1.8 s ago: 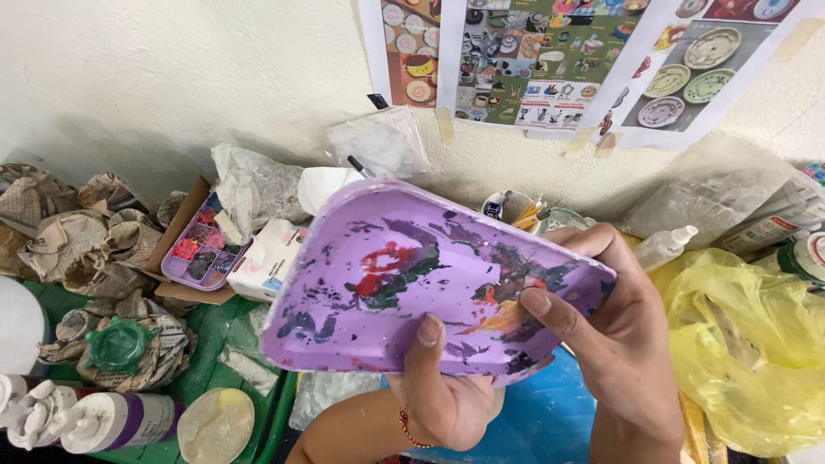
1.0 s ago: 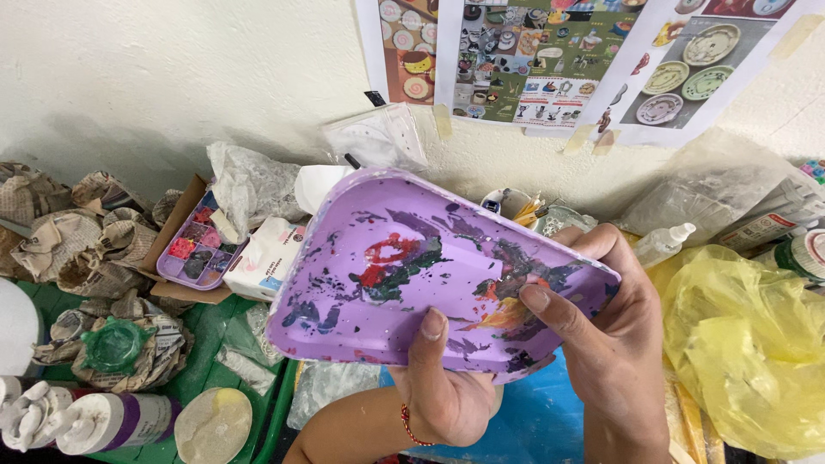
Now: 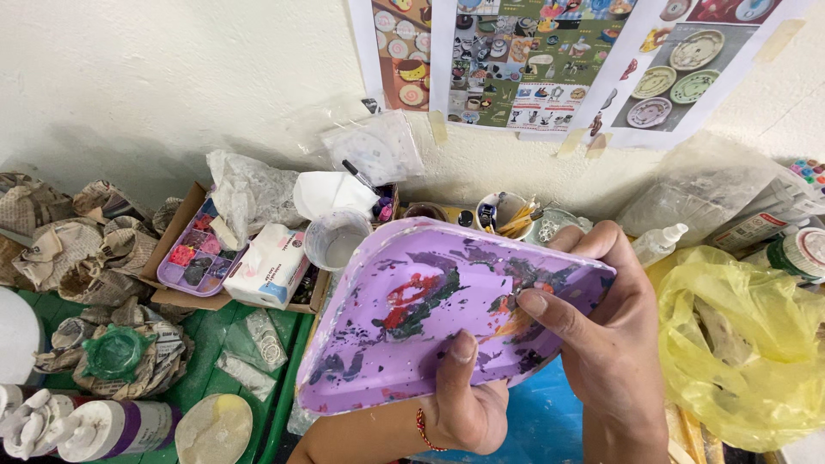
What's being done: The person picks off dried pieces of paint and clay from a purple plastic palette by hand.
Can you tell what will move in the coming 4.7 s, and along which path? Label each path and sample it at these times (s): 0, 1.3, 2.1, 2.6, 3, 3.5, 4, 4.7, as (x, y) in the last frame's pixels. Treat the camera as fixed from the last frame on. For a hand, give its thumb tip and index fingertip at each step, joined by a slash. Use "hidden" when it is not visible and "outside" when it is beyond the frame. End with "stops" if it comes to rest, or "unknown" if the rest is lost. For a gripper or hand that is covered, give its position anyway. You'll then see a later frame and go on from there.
paint-stained purple plastic palette: (451, 309) (446, 272) (451, 283) (453, 298) (449, 272) (458, 263) (460, 264) (466, 271)
left hand: (460, 328)/(429, 255) (475, 325)/(478, 312) (479, 302)/(464, 309) (488, 308)/(478, 313) (463, 316)/(449, 276) (463, 310)/(456, 261) (466, 310)/(457, 258) (473, 316)/(469, 269)
right hand: (525, 295)/(569, 275) (524, 284)/(557, 263) (519, 281)/(566, 247) (520, 284)/(568, 242) (536, 288)/(564, 255) (543, 298)/(569, 264) (535, 303)/(578, 274) (533, 298)/(586, 283)

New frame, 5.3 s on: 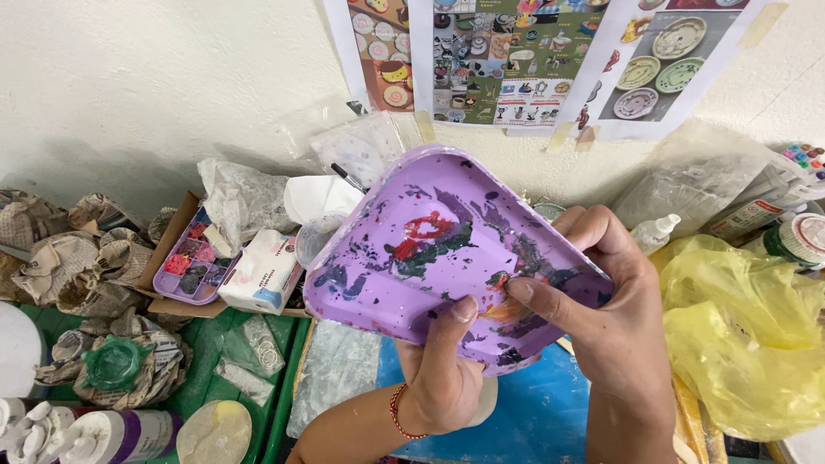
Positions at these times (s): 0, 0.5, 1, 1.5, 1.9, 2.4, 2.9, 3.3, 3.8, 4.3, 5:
paint-stained purple plastic palette: (456, 263) (472, 263) (473, 261) (472, 252) (480, 241) (487, 241) (508, 251) (500, 253) (503, 257) (508, 259) (458, 249)
left hand: (463, 307)/(457, 264) (482, 313)/(478, 281) (480, 313)/(477, 283) (481, 303)/(482, 273) (481, 290)/(475, 251) (479, 293)/(472, 252) (511, 289)/(483, 238) (511, 290)/(480, 243) (509, 295)/(473, 234) (512, 301)/(474, 237) (467, 297)/(437, 263)
right hand: (514, 284)/(563, 268) (529, 287)/(570, 271) (526, 283)/(578, 272) (525, 276)/(569, 246) (523, 275)/(540, 248) (537, 248)/(557, 238) (738, 248)/(761, 223) (574, 310)/(589, 249) (557, 295)/(589, 268) (554, 299)/(590, 256) (497, 276)/(529, 244)

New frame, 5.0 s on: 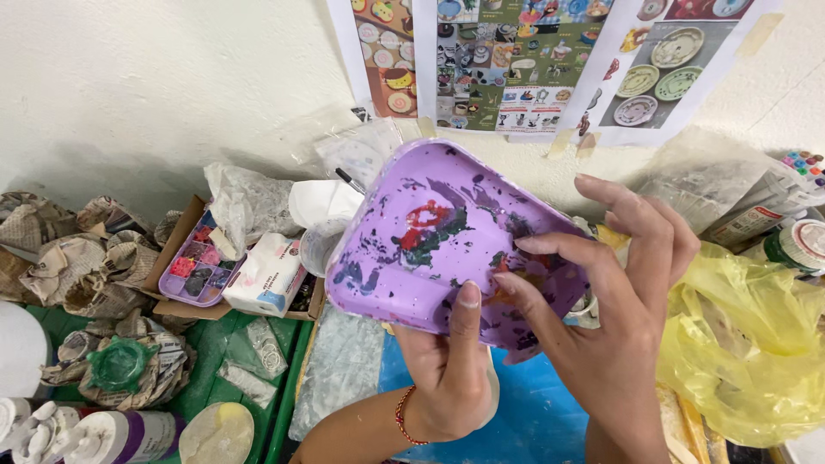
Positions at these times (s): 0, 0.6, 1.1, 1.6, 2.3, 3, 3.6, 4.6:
paint-stained purple plastic palette: (462, 251) (468, 276) (463, 253) (503, 255) (513, 265) (511, 263) (530, 276) (529, 286)
left hand: (471, 299)/(441, 265) (490, 309)/(492, 277) (471, 294)/(436, 256) (504, 284)/(450, 227) (517, 299)/(479, 243) (515, 297)/(479, 239) (513, 295)/(496, 235) (506, 299)/(478, 234)
right hand: (500, 278)/(532, 247) (500, 273)/(523, 257) (558, 269)/(574, 258) (704, 252)/(718, 240) (573, 309)/(586, 262) (572, 308)/(585, 271) (564, 275)/(576, 226) (564, 285)/(557, 246)

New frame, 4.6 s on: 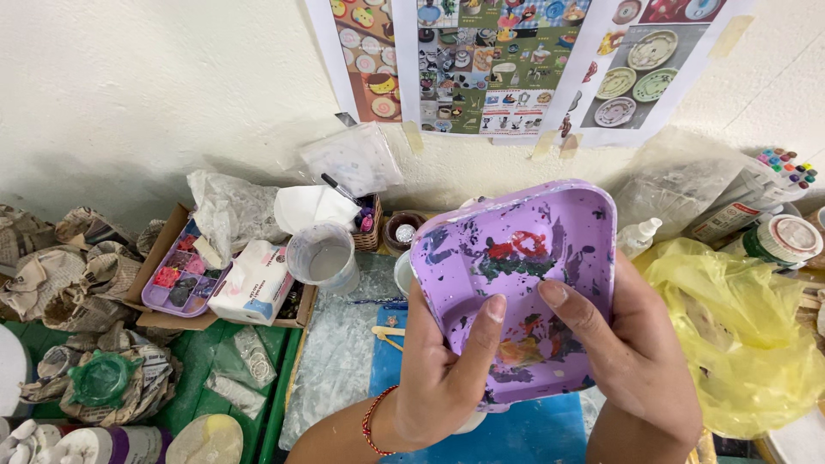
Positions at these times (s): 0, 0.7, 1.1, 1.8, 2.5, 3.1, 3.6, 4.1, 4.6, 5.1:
paint-stained purple plastic palette: (518, 291) (526, 298) (520, 301) (522, 304) (500, 302) (502, 305) (506, 294) (510, 306) (501, 312) (502, 311)
left hand: (495, 306)/(467, 241) (504, 316)/(472, 245) (502, 320)/(470, 249) (500, 320)/(469, 251) (496, 294)/(478, 249) (496, 292)/(486, 254) (495, 280)/(451, 213) (498, 285)/(490, 258) (488, 276)/(478, 256) (479, 275)/(465, 257)
right hand: (553, 290)/(545, 252) (551, 297)/(542, 267) (550, 302)/(542, 264) (549, 301)/(541, 271) (560, 334)/(546, 245) (551, 341)/(556, 239) (552, 312)/(544, 251) (565, 299)/(545, 248) (552, 297)/(538, 242) (553, 299)/(539, 243)

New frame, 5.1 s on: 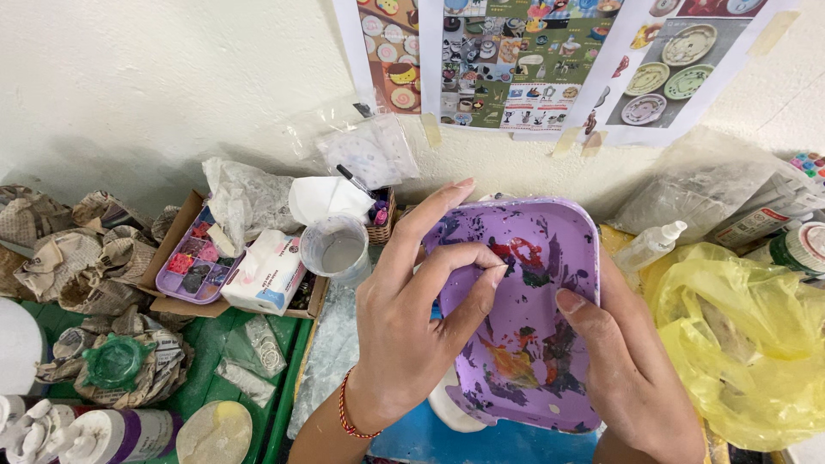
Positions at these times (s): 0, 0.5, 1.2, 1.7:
left hand: (499, 275)/(485, 256) (488, 271)/(475, 255) (514, 282)/(501, 264) (518, 288)/(463, 264)
right hand: (573, 300)/(558, 243) (587, 305)/(580, 249) (589, 305)/(584, 242) (570, 310)/(568, 239)

